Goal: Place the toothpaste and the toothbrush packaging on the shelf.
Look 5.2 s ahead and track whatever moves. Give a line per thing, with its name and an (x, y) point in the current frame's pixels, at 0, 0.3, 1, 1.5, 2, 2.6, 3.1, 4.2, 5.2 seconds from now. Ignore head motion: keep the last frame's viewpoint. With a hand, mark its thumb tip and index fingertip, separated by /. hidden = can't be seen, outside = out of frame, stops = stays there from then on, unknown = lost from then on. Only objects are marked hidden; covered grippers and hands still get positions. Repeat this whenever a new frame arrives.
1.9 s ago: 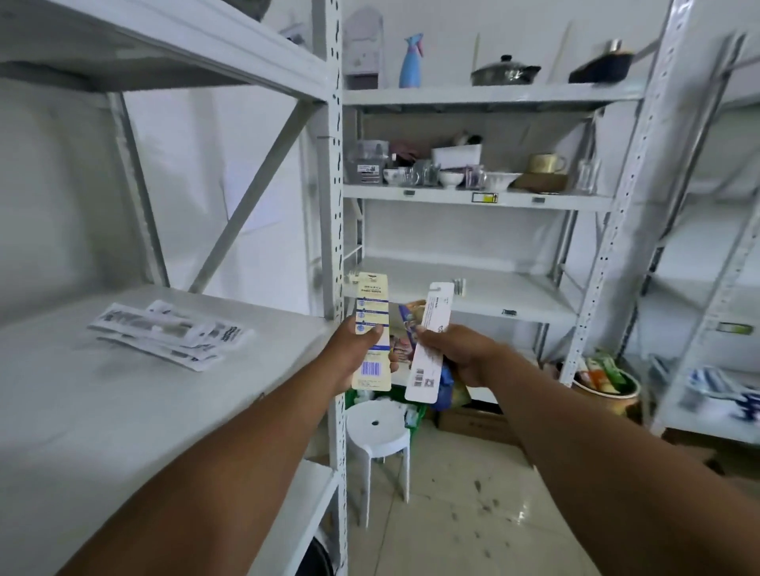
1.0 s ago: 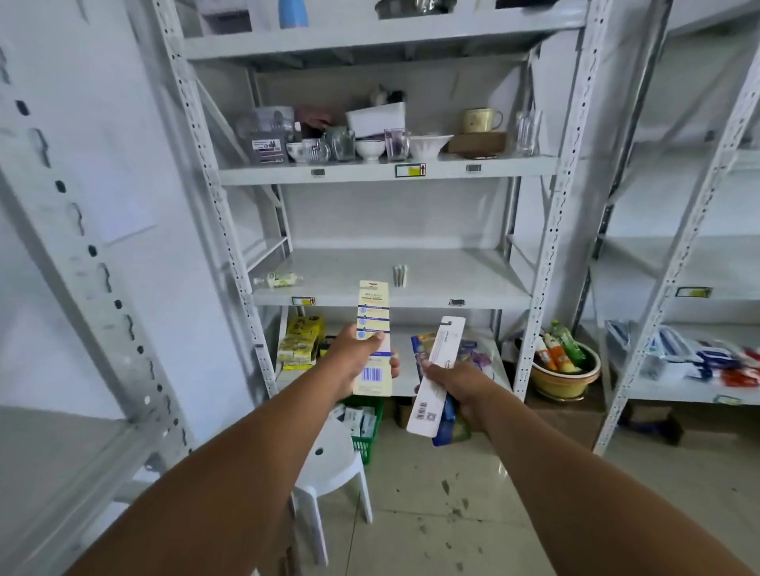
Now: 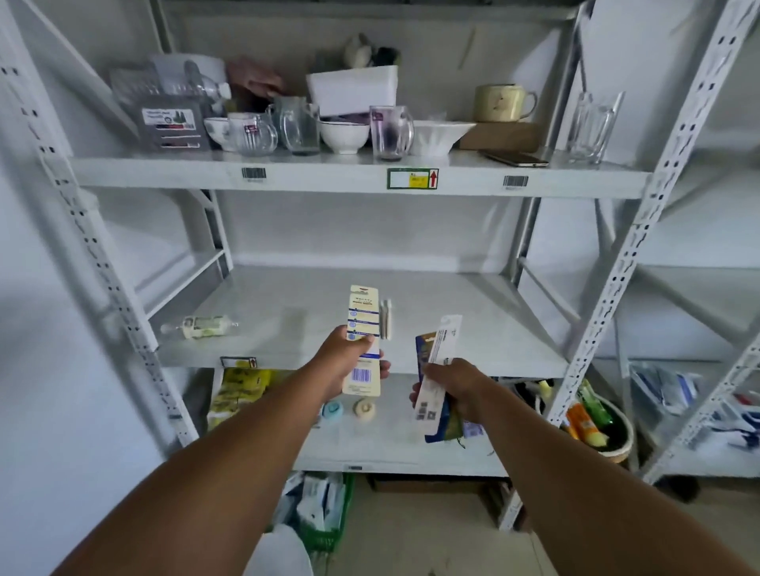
cream and blue toothbrush package: (363, 341) (396, 304) (418, 299) (418, 306) (415, 306) (414, 306) (415, 306) (414, 314) hidden
white and blue toothbrush packages: (438, 376) (444, 326) (449, 300) (437, 298) (435, 301) (438, 305) (438, 306) (432, 322) hidden
left hand: (373, 339)/(371, 336) (399, 307)/(397, 307) (422, 312)/(418, 311) (414, 317)/(409, 318) (410, 315)/(406, 316) (412, 314)/(407, 315) (411, 312)/(407, 313) (311, 264)/(293, 259) outside
right hand: (424, 370)/(424, 375) (431, 332)/(430, 335) (439, 314)/(439, 316) (435, 312)/(434, 315) (435, 311)/(439, 311) (439, 315)/(449, 313) (439, 317)/(451, 313) (349, 252)/(355, 247) (127, 455)/(83, 458)

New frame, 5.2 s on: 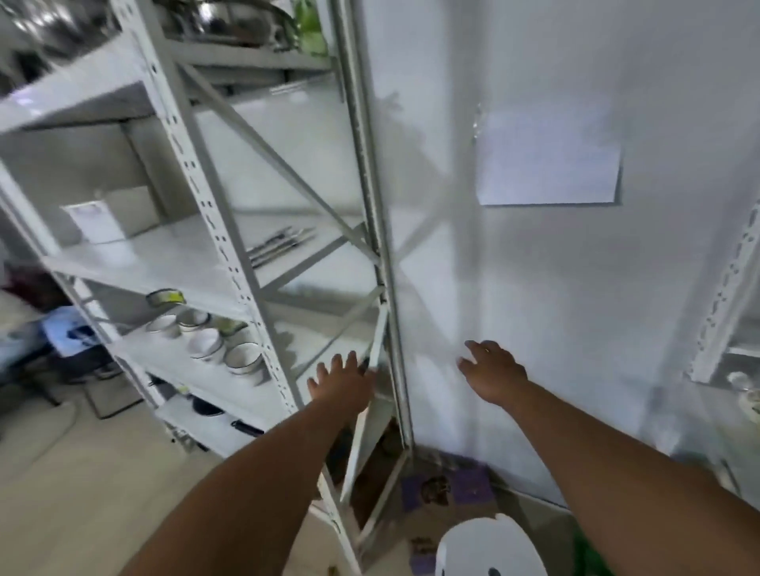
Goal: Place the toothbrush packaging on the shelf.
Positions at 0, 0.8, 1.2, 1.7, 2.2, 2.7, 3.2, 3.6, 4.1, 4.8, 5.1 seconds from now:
white packets with yellow toothbrush: (291, 239) (291, 239) (291, 239) (291, 239) (291, 239) (291, 239) (291, 239) (291, 239) (291, 239) (278, 250) (279, 257)
left hand: (371, 368)/(353, 352) outside outside outside outside outside (93, 250)/(92, 244) (190, 239)/(199, 233) (222, 238)/(238, 239) (231, 240)/(245, 245) (224, 244)/(242, 248)
right hand: (459, 357)/(467, 341) (98, 420)/(105, 402) (56, 403)/(61, 389) (9, 379)/(23, 368) outside outside (111, 240)/(128, 239) (209, 233)/(226, 231) (240, 251)/(262, 248) (241, 240)/(246, 244) (235, 250)/(258, 241)

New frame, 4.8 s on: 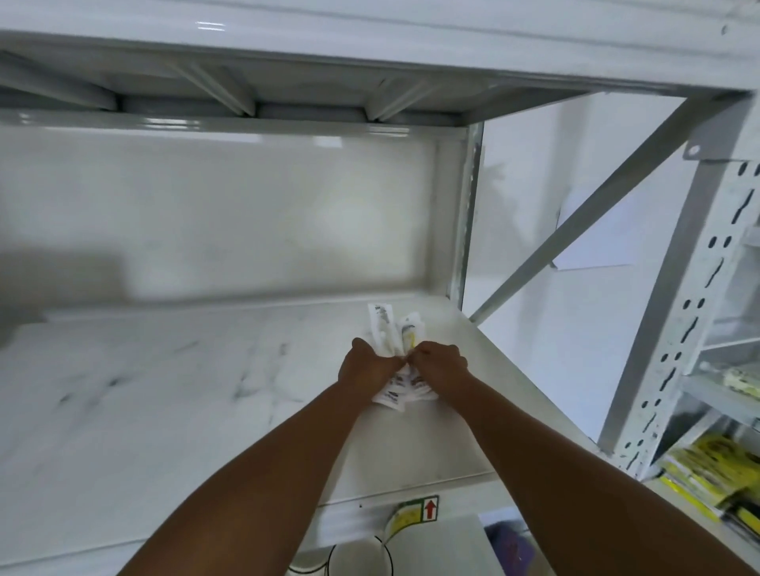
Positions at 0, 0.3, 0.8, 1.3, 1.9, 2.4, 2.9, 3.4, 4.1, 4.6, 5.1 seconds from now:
white toothbrush packets: (386, 354) (392, 356) (395, 361) (390, 359) (382, 357) (369, 338) (418, 357) (521, 433) outside outside outside
white packets with yellow toothbrush: (417, 355) (419, 366) (423, 369) (422, 366) (422, 361) (436, 345) (482, 372) (598, 494) outside outside outside
left hand: (412, 358)/(381, 361) (395, 368)/(380, 367) (388, 360)/(393, 347) (401, 364)/(384, 365) (394, 366)/(376, 356) (380, 351)/(365, 338) (426, 359)/(417, 358) (541, 449)/(518, 434) outside outside outside
right hand: (414, 354)/(405, 358) (409, 374)/(423, 348) (411, 376)/(433, 358) (411, 376)/(431, 352) (421, 378)/(430, 372) (438, 365)/(439, 355) (482, 400)/(486, 396) (598, 538)/(612, 542) outside outside outside

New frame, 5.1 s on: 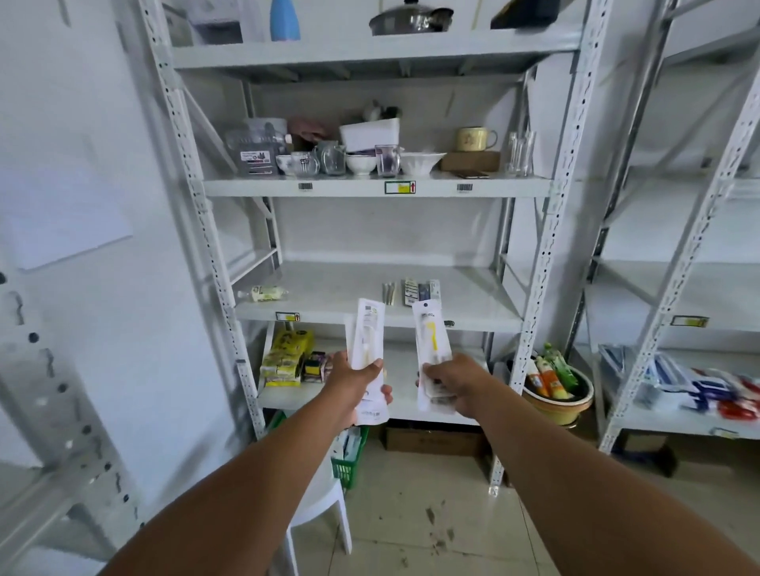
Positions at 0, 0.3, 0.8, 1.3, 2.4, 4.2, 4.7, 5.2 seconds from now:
white toothbrush packets: (368, 361) (379, 338) (382, 305) (407, 287) (454, 291) (460, 289) (461, 283) (460, 289)
white packets with yellow toothbrush: (433, 354) (441, 335) (433, 300) (439, 282) (473, 291) stops
left hand: (381, 364)/(367, 361) (390, 340)/(378, 337) (391, 307)/(382, 305) (415, 287)/(408, 289) (459, 290)/(448, 290) (467, 298)/(457, 288) (466, 282)/(465, 283) (462, 296)/(459, 291)
right hand: (422, 368)/(426, 370) (430, 346)/(431, 348) (424, 307)/(427, 310) (434, 289)/(438, 291) (467, 294)/(472, 297) (468, 297)/(486, 296) stops

